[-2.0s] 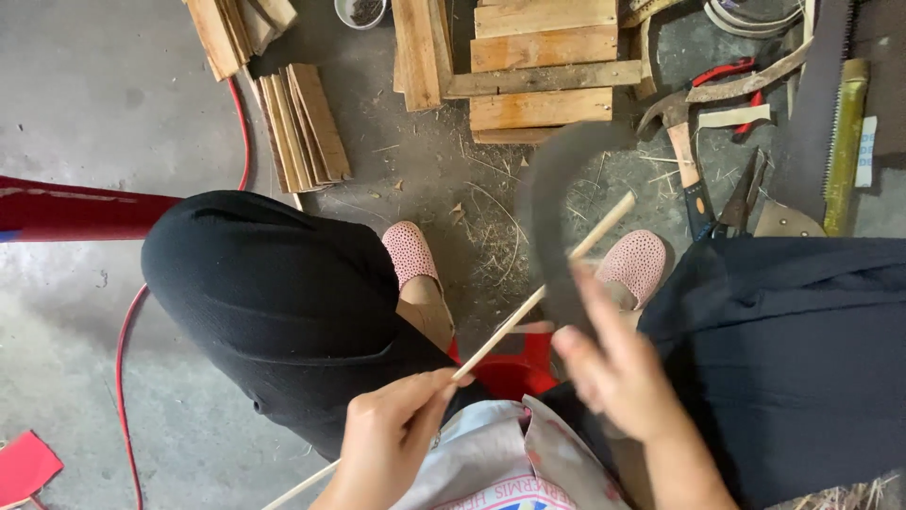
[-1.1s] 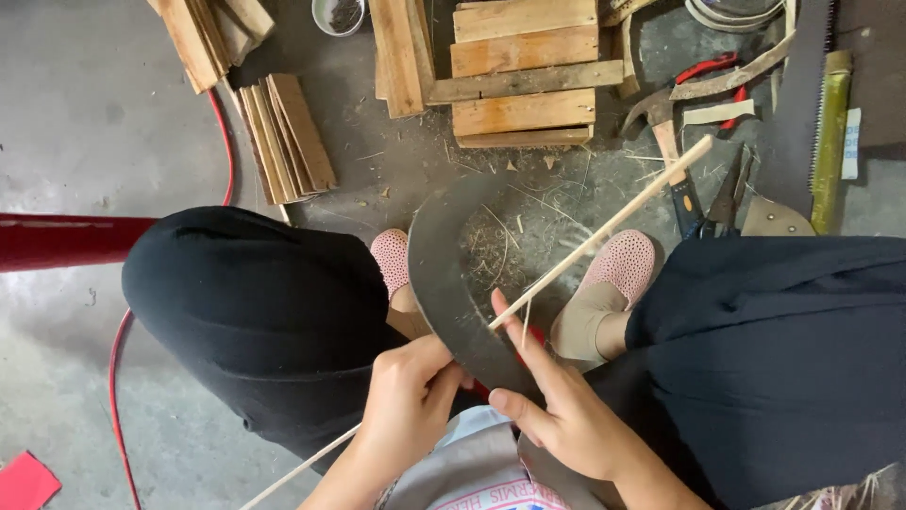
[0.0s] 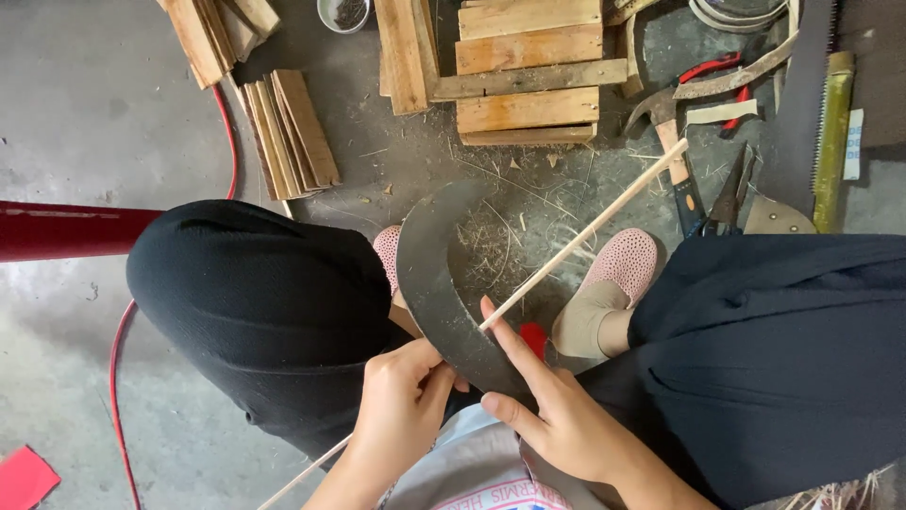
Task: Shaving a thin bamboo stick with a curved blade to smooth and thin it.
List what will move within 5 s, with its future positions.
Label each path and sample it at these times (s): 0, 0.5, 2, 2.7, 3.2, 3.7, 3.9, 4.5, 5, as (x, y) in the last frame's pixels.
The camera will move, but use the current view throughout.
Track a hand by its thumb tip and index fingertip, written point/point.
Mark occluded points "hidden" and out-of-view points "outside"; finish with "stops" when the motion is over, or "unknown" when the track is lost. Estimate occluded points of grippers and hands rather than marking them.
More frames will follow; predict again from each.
curved sickle blade: (450, 329) (468, 318) (467, 315) (435, 342) (526, 289) (489, 308) (496, 300) (454, 325) (446, 328)
thin bamboo stick: (462, 343) (447, 352) (440, 348) (442, 352) (422, 378) (425, 375) (428, 370) (447, 349) (414, 376)
left hand: (440, 368)/(457, 388) (451, 358)/(463, 373) (445, 353)/(453, 362) (418, 369)/(411, 398) (426, 378)/(448, 374) (427, 374)/(455, 370) (446, 375)/(457, 348) (441, 353)/(436, 372) (440, 358)/(420, 393)
right hand: (482, 397)/(484, 303) (499, 388)/(498, 303) (503, 389)/(504, 302) (479, 416)/(478, 318) (537, 355)/(551, 276) (509, 373)/(514, 281) (512, 365)/(520, 274) (487, 396)/(487, 304) (487, 402)/(483, 311)

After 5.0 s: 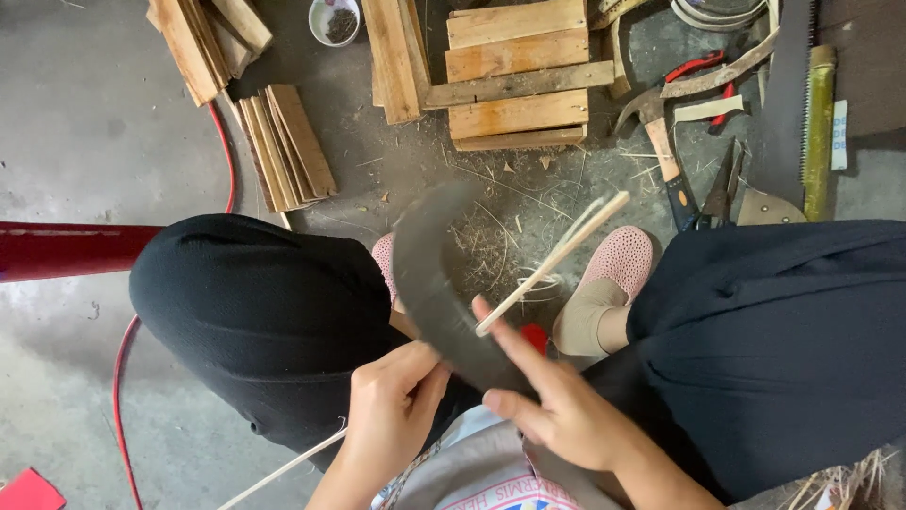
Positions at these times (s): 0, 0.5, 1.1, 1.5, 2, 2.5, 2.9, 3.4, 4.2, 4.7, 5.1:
curved sickle blade: (446, 329) (491, 308) (478, 300) (482, 298) (485, 302) (490, 308) (485, 303) (491, 293) (502, 301) (489, 311) (478, 310)
thin bamboo stick: (416, 377) (394, 385) (426, 367) (424, 371) (413, 382) (377, 378) (413, 387) (406, 382) (368, 362) (424, 374) (415, 373)
left hand: (441, 359)/(422, 393) (426, 353)/(446, 348) (464, 335)/(472, 332) (465, 337)/(471, 327) (443, 353)/(459, 333) (409, 342)/(419, 319) (452, 351)/(464, 331) (444, 360)/(455, 346) (395, 333)/(402, 311) (460, 347)/(474, 332) (458, 348)/(463, 328)
right hand: (489, 400)/(481, 310) (516, 379)/(511, 288) (513, 368)/(520, 283) (513, 360)/(523, 273) (516, 367)/(508, 293) (518, 378)/(525, 284) (514, 370)/(522, 278) (521, 359)/(518, 289) (524, 372)/(553, 267) (520, 384)/(541, 274) (515, 383)/(518, 291)

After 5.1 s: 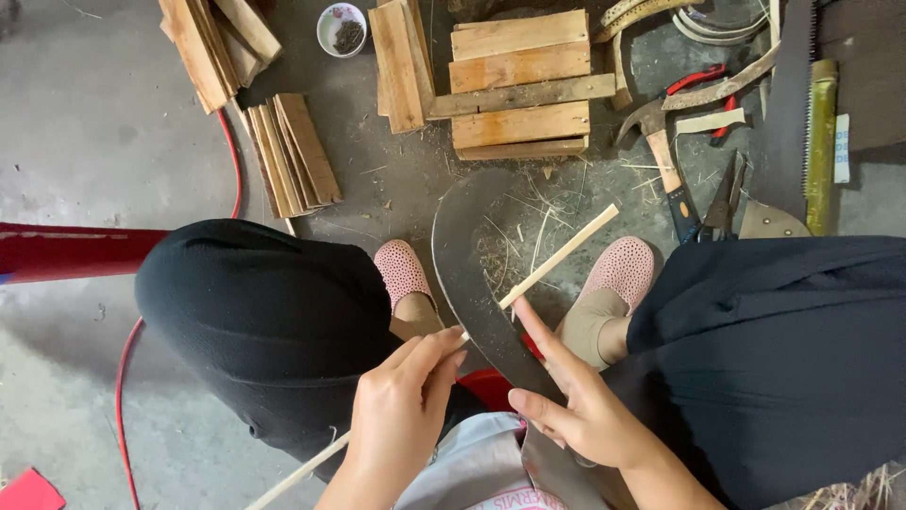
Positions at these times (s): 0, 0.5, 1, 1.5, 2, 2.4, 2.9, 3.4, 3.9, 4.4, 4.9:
curved sickle blade: (477, 317) (475, 319) (473, 323) (453, 334) (449, 339) (448, 336) (450, 333) (462, 326) (454, 331) (441, 345) (508, 303)
thin bamboo stick: (413, 380) (392, 376) (394, 370) (379, 366) (402, 360) (426, 370) (430, 367) (429, 382) (424, 386) (415, 404) (369, 413)
left hand: (456, 355)/(461, 335) (442, 343)/(450, 322) (422, 346)/(439, 316) (408, 333)/(417, 327) (414, 344)/(438, 325) (434, 364)/(437, 379) (440, 361)/(453, 378) (463, 359)/(468, 375) (451, 364)/(459, 380) (437, 380)/(449, 397) (414, 370)/(429, 377)
right hand: (512, 391)/(517, 300) (508, 393)/(499, 307) (509, 401)/(500, 316) (499, 415)/(487, 328) (496, 414)/(497, 311) (494, 409)/(498, 315) (494, 411)/(495, 317) (499, 398)/(498, 305) (493, 402)/(495, 305) (485, 416)/(480, 319) (527, 370)/(533, 282)

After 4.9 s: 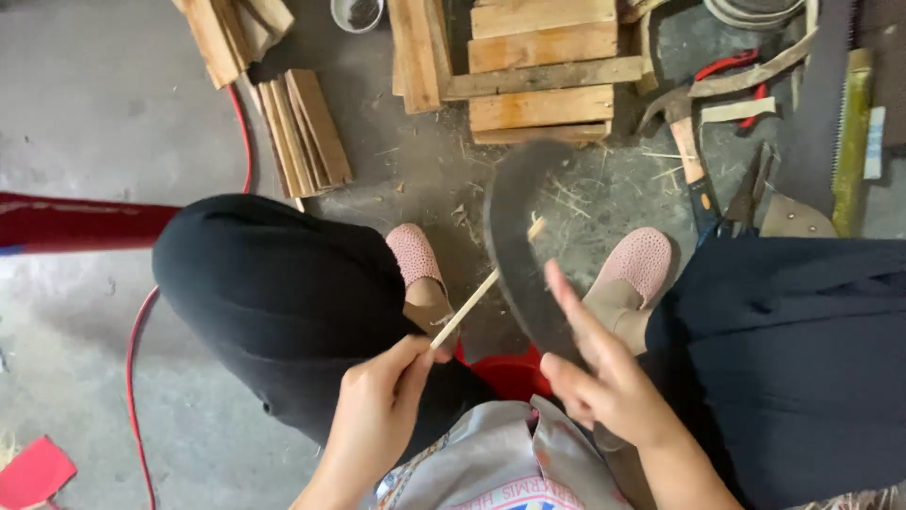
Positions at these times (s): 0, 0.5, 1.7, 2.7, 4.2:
curved sickle blade: (527, 290) (469, 319) (418, 363) (472, 314) (516, 294)
thin bamboo stick: (382, 397) (429, 367) (427, 405) (440, 373) (387, 401)
left hand: (429, 355)/(443, 363) (461, 345)/(462, 365) (440, 391)/(436, 422) (482, 345)/(488, 353) (422, 366)/(441, 361)
right hand: (545, 359)/(553, 270) (511, 384)/(506, 303) (494, 390)/(470, 348) (511, 382)/(501, 317) (555, 360)/(529, 383)

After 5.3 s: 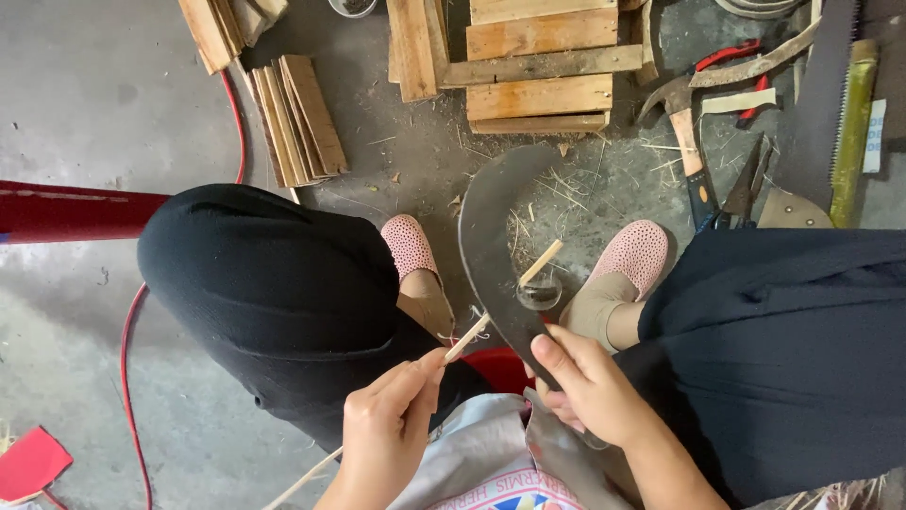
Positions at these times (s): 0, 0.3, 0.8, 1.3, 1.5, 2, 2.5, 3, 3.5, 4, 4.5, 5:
curved sickle blade: (495, 290) (524, 281) (480, 299) (469, 309) (575, 260) (476, 315) (450, 330) (496, 286) (527, 276) (473, 299) (457, 310) (567, 251)
thin bamboo stick: (389, 405) (375, 415) (357, 385) (433, 352) (383, 381) (438, 369) (429, 376) (377, 404) (368, 370) (456, 345) (398, 370) (382, 368)
left hand: (433, 374)/(446, 361) (415, 392)/(427, 377) (389, 357)/(403, 340) (450, 339)/(434, 378) (406, 364)/(419, 349) (462, 355)/(458, 376) (445, 364)/(430, 386) (423, 376)/(439, 385) (409, 334)/(412, 328) (464, 347)/(470, 357) (452, 339)/(459, 334) (421, 341)/(442, 345)
right hand: (537, 338)/(539, 376) (553, 330)/(548, 369) (522, 356)/(517, 382) (520, 365)/(519, 399) (591, 308)/(575, 341) (516, 371)/(515, 396) (503, 383)/(518, 416) (537, 341)/(537, 375) (558, 337)/(554, 374) (524, 360)/(512, 379) (603, 314)/(587, 340) (504, 373)/(477, 370)

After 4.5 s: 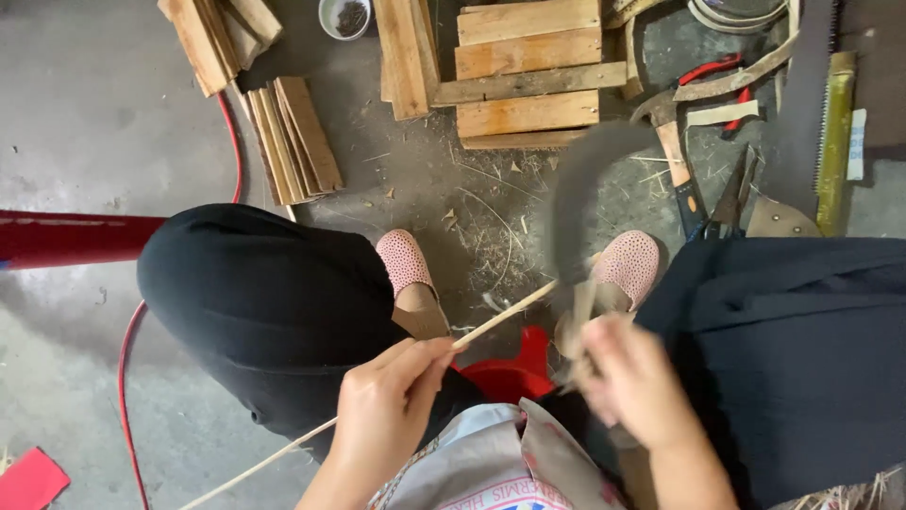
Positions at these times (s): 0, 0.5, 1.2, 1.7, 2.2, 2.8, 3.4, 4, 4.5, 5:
curved sickle blade: (450, 326) (556, 267) (434, 343) (530, 261) (433, 340) (437, 337) (557, 263) (443, 329) (442, 332) (442, 339)
thin bamboo stick: (391, 388) (376, 386) (399, 380) (349, 431) (380, 396) (398, 377) (346, 419) (412, 382) (400, 380) (410, 382)
left hand: (444, 356)/(451, 352) (415, 358)/(434, 362) (422, 364)/(427, 390) (400, 393)/(409, 389) (408, 375)/(425, 386) (432, 357)/(431, 381) (383, 390)/(396, 387) (444, 359)/(436, 386) (439, 354)/(444, 373) (428, 366)/(433, 391)
right hand: (593, 328)/(579, 354) (496, 389)/(471, 386) (491, 392)/(511, 424) (554, 363)/(548, 343) (489, 395)/(465, 395) (492, 383)/(502, 414) (583, 309)/(569, 352) (498, 384)/(505, 413) (497, 386)/(508, 417) (500, 394)/(515, 424)

